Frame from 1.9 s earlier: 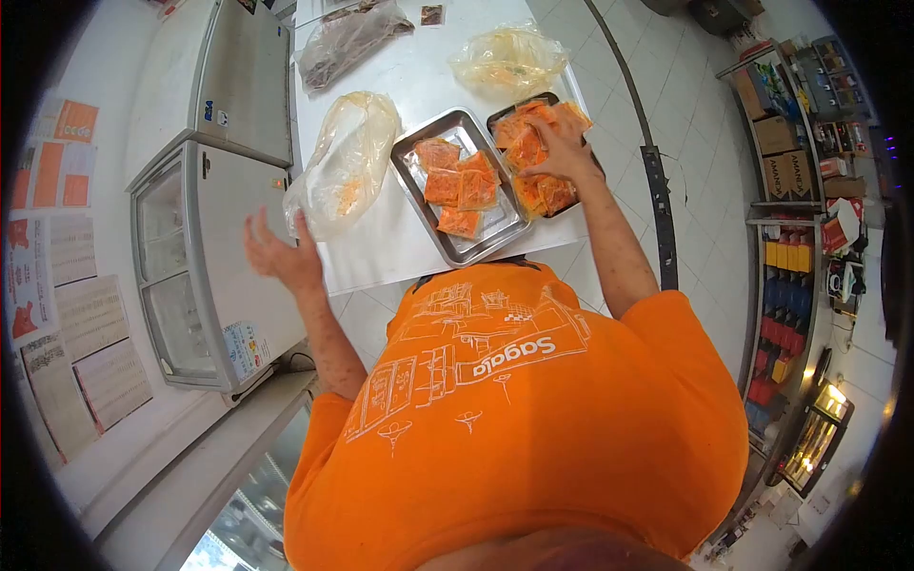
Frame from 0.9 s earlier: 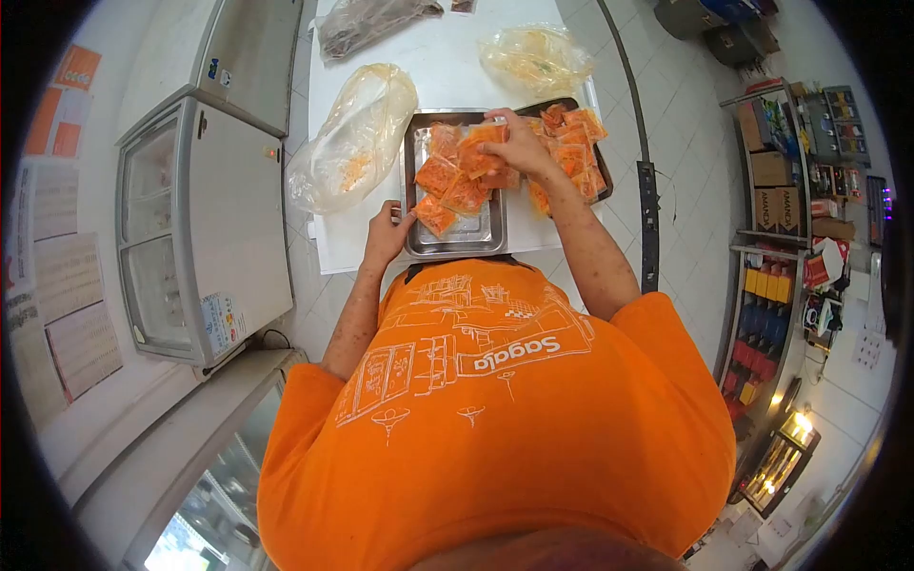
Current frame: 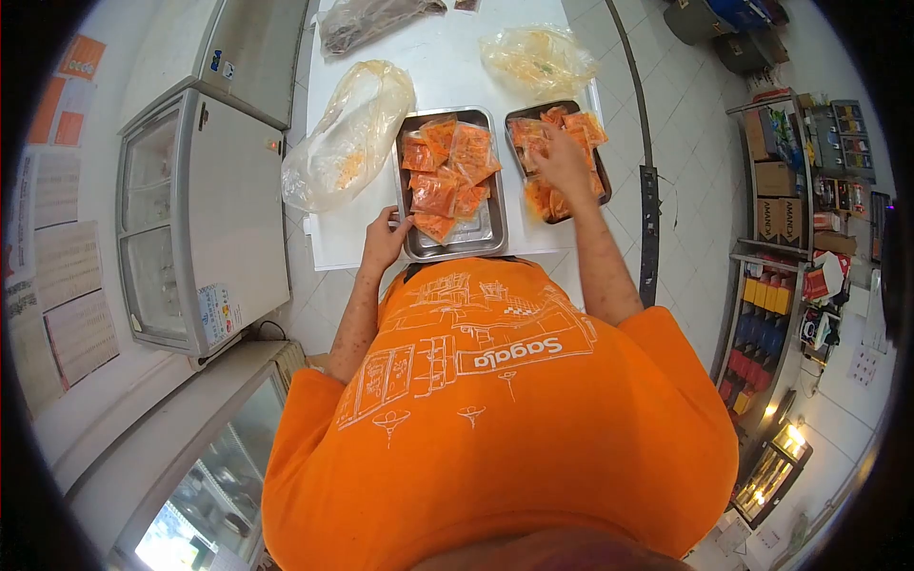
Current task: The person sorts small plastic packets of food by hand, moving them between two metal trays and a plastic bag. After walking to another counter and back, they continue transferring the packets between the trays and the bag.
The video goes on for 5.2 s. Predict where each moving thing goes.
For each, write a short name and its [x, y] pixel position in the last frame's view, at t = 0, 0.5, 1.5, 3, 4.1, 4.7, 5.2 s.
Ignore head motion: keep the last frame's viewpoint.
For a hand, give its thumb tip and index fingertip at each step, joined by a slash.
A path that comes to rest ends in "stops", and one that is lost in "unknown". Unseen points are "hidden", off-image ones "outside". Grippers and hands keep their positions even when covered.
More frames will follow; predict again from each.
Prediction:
small dark metal tray: [558, 160] [558, 160] [558, 160] [558, 160] [432, 180] [389, 104] [376, 90]
large clear plastic bag: [350, 138] [350, 138] [350, 138] [350, 138] [338, 125] [329, 129] [336, 112]
small bunch of orange food packets: [546, 198] [546, 186] [471, 219] [471, 219] hidden hidden hidden
pile of orange food packets: [558, 147] [558, 147] [558, 147] [558, 147] [419, 175] [361, 114] [329, 106]
left hand: [411, 220]/[400, 212] [414, 212]/[390, 194] [410, 213]/[394, 199] [406, 215]/[402, 214] [324, 183]/[289, 146] [354, 176]/[316, 127] [353, 149]/[300, 114]
right hand: [530, 160]/[538, 124] [565, 176]/[571, 156] [514, 167]/[508, 145] [610, 180]/[623, 168] [497, 143]/[486, 146] [387, 57]/[398, 63] [327, 42]/[332, 38]

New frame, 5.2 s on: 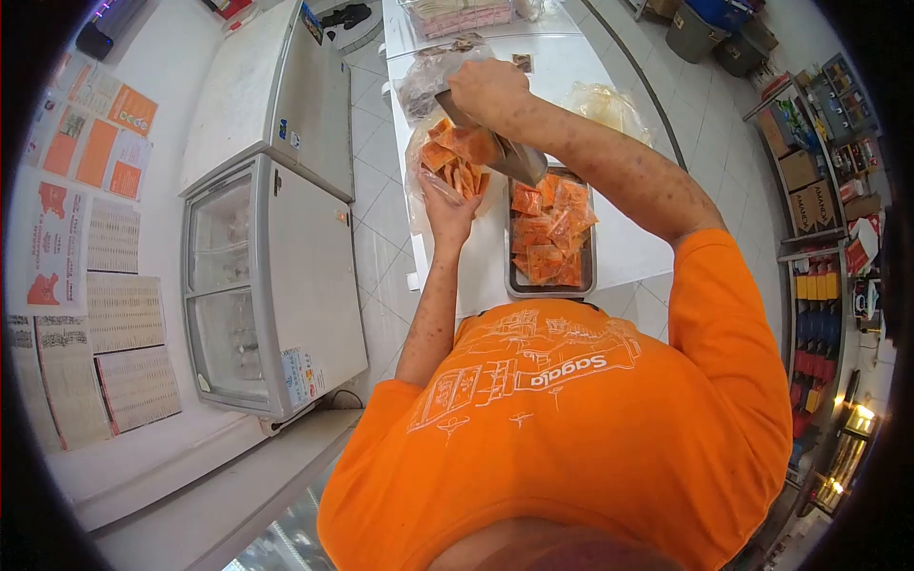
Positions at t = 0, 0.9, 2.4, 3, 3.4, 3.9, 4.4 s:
small dark metal tray: [496, 143] [655, 218] [626, 241] [626, 241] [626, 241] [626, 241] hidden
large clear plastic bag: [444, 168] [450, 172] [502, 130] [505, 133] [505, 133] [505, 133] hidden
crumpled yellowish plastic bag: [610, 114] [610, 114] [610, 114] [610, 114] [621, 97] [576, 552] outside
pile of orange food packets: [456, 157] [450, 170] [508, 132] [508, 132] [508, 132] [508, 132] hidden
left hand: [475, 199]/[421, 166] [461, 214]/[404, 191] [435, 131]/[439, 129] [480, 186]/[458, 179] [506, 367]/[486, 366] outside/[577, 564] outside
right hand: [470, 95]/[468, 93] [709, 241]/[705, 230] [575, 105]/[573, 108] [631, 150]/[650, 104] [623, 125]/[621, 108] [598, 514]/[589, 533] outside

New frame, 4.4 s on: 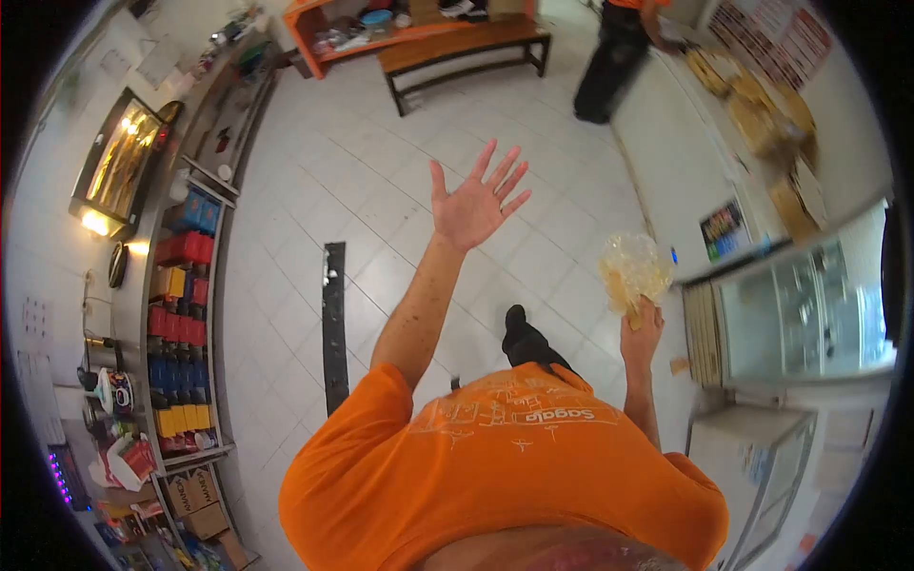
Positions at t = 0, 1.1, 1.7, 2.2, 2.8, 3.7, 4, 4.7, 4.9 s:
crumpled yellowish plastic bag: [636, 273] [434, 23] [579, 29] [663, 40] [716, 58] [729, 58] stops
left hand: [434, 161]/[497, 144] [335, 78]/[334, 87] [485, 63]/[481, 71] [518, 46]/[510, 52] [621, 70]/[609, 72] [607, 88]/[606, 87] [614, 87]/[604, 85] [613, 82]/[607, 85] [613, 79]/[606, 83]
right hand: [628, 317]/[639, 298] [441, 44]/[442, 33] [564, 44]/[573, 37] [650, 50]/[659, 45] [714, 71]/[718, 65] [726, 69]/[731, 64] stops

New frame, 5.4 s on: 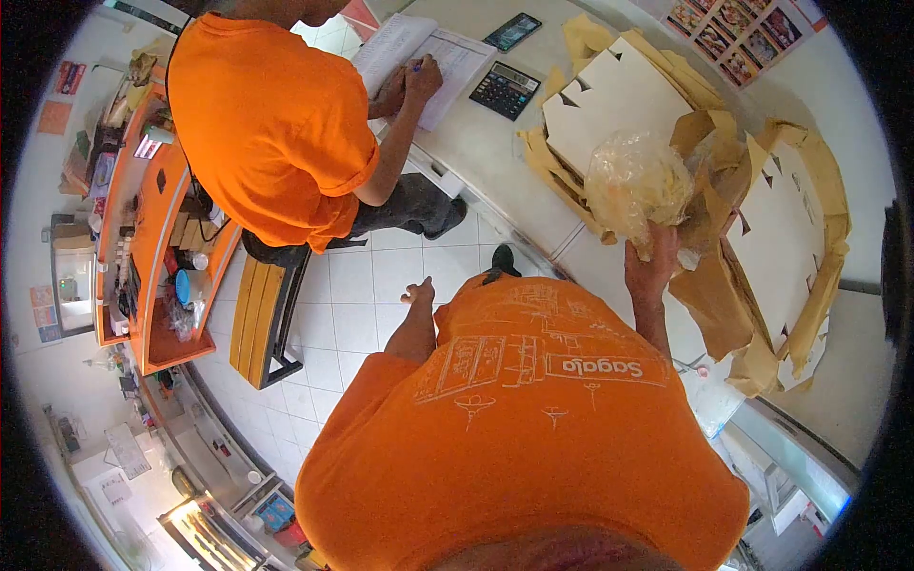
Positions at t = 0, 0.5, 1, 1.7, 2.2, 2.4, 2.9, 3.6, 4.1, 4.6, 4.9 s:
crumpled yellowish plastic bag: [638, 186] [630, 183] [630, 182] [633, 181] [630, 189] [624, 195] [633, 231] [634, 226] [624, 206] [615, 190] [617, 194]
left hand: [433, 276]/[418, 287] [432, 280]/[428, 285] [434, 282]/[430, 285] [433, 280]/[430, 285] [434, 296]/[427, 298] [434, 310]/[425, 315] [434, 332]/[428, 331] [436, 328]/[433, 325] [439, 306]/[430, 303] [433, 284]/[420, 286] [429, 293]/[426, 292]
right hand: [632, 241]/[646, 220] [626, 238]/[641, 216] [627, 237]/[640, 213] [630, 237]/[644, 214] [629, 244]/[641, 222] [625, 251]/[636, 233] [633, 280]/[644, 265] [630, 280]/[644, 265] [625, 261]/[636, 242] [617, 244]/[629, 226] [615, 251]/[628, 234]

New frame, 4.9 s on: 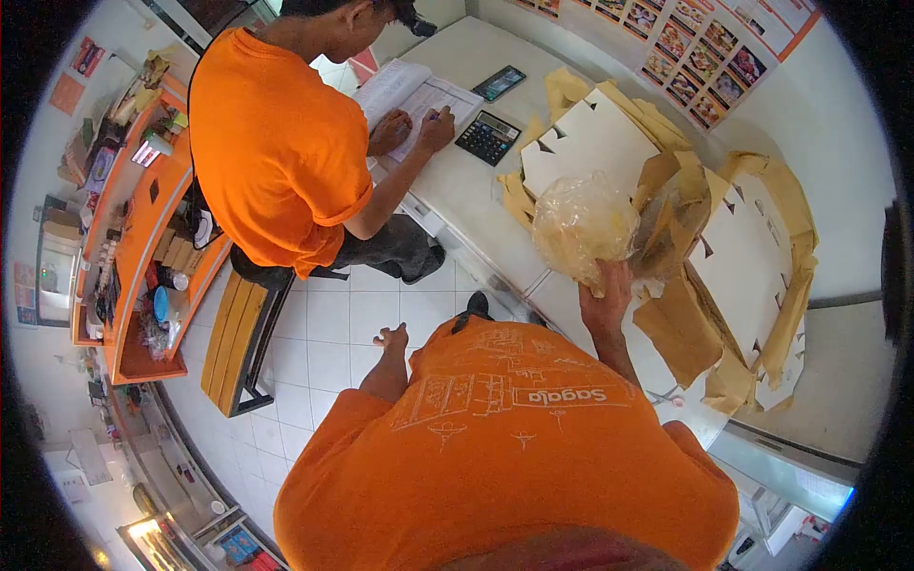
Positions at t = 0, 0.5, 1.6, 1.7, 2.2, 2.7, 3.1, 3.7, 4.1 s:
crumpled yellowish plastic bag: [584, 226] [580, 245] [580, 266] [579, 263] [575, 246] [572, 216] [574, 204] [607, 191] [615, 203]
left hand: [405, 331]/[402, 330] [403, 347]/[403, 345] [413, 347]/[394, 349] [413, 348]/[394, 348] [412, 345]/[404, 346] [409, 325]/[389, 323] [408, 320]/[390, 314] [418, 297]/[398, 293] [411, 289]/[408, 287]
right hand: [583, 278]/[595, 260] [582, 296]/[592, 279] [580, 314]/[590, 299] [579, 313]/[588, 296] [577, 294]/[586, 278] [570, 264]/[579, 243] [573, 250]/[583, 229] [593, 236]/[611, 214] [602, 243]/[617, 225]

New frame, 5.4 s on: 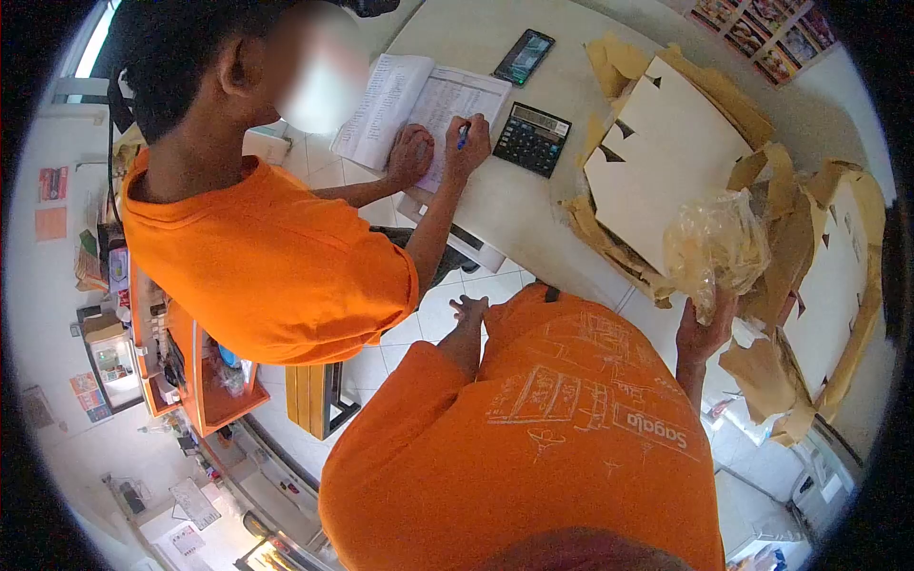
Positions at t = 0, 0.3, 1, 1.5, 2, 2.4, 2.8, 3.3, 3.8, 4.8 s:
crumpled yellowish plastic bag: [714, 248] [713, 247] [708, 246] [703, 265] [687, 267] [697, 272] [713, 280] [696, 272] [710, 251] [725, 242]
left hand: [486, 303]/[462, 299] [486, 299]/[468, 296] [478, 297]/[465, 293] [481, 305]/[462, 299] [478, 320]/[460, 316] [480, 320]/[461, 315] [489, 309]/[463, 306] [477, 311]/[454, 306] [484, 300]/[457, 299] [485, 302]/[461, 299]
right hand: [693, 295]/[716, 282] [692, 293]/[715, 282] [689, 294]/[711, 280] [682, 313]/[705, 303] [671, 316]/[689, 305] [682, 322]/[700, 308] [693, 328]/[712, 318] [679, 322]/[696, 309] [689, 303]/[712, 288] [704, 293]/[724, 277]

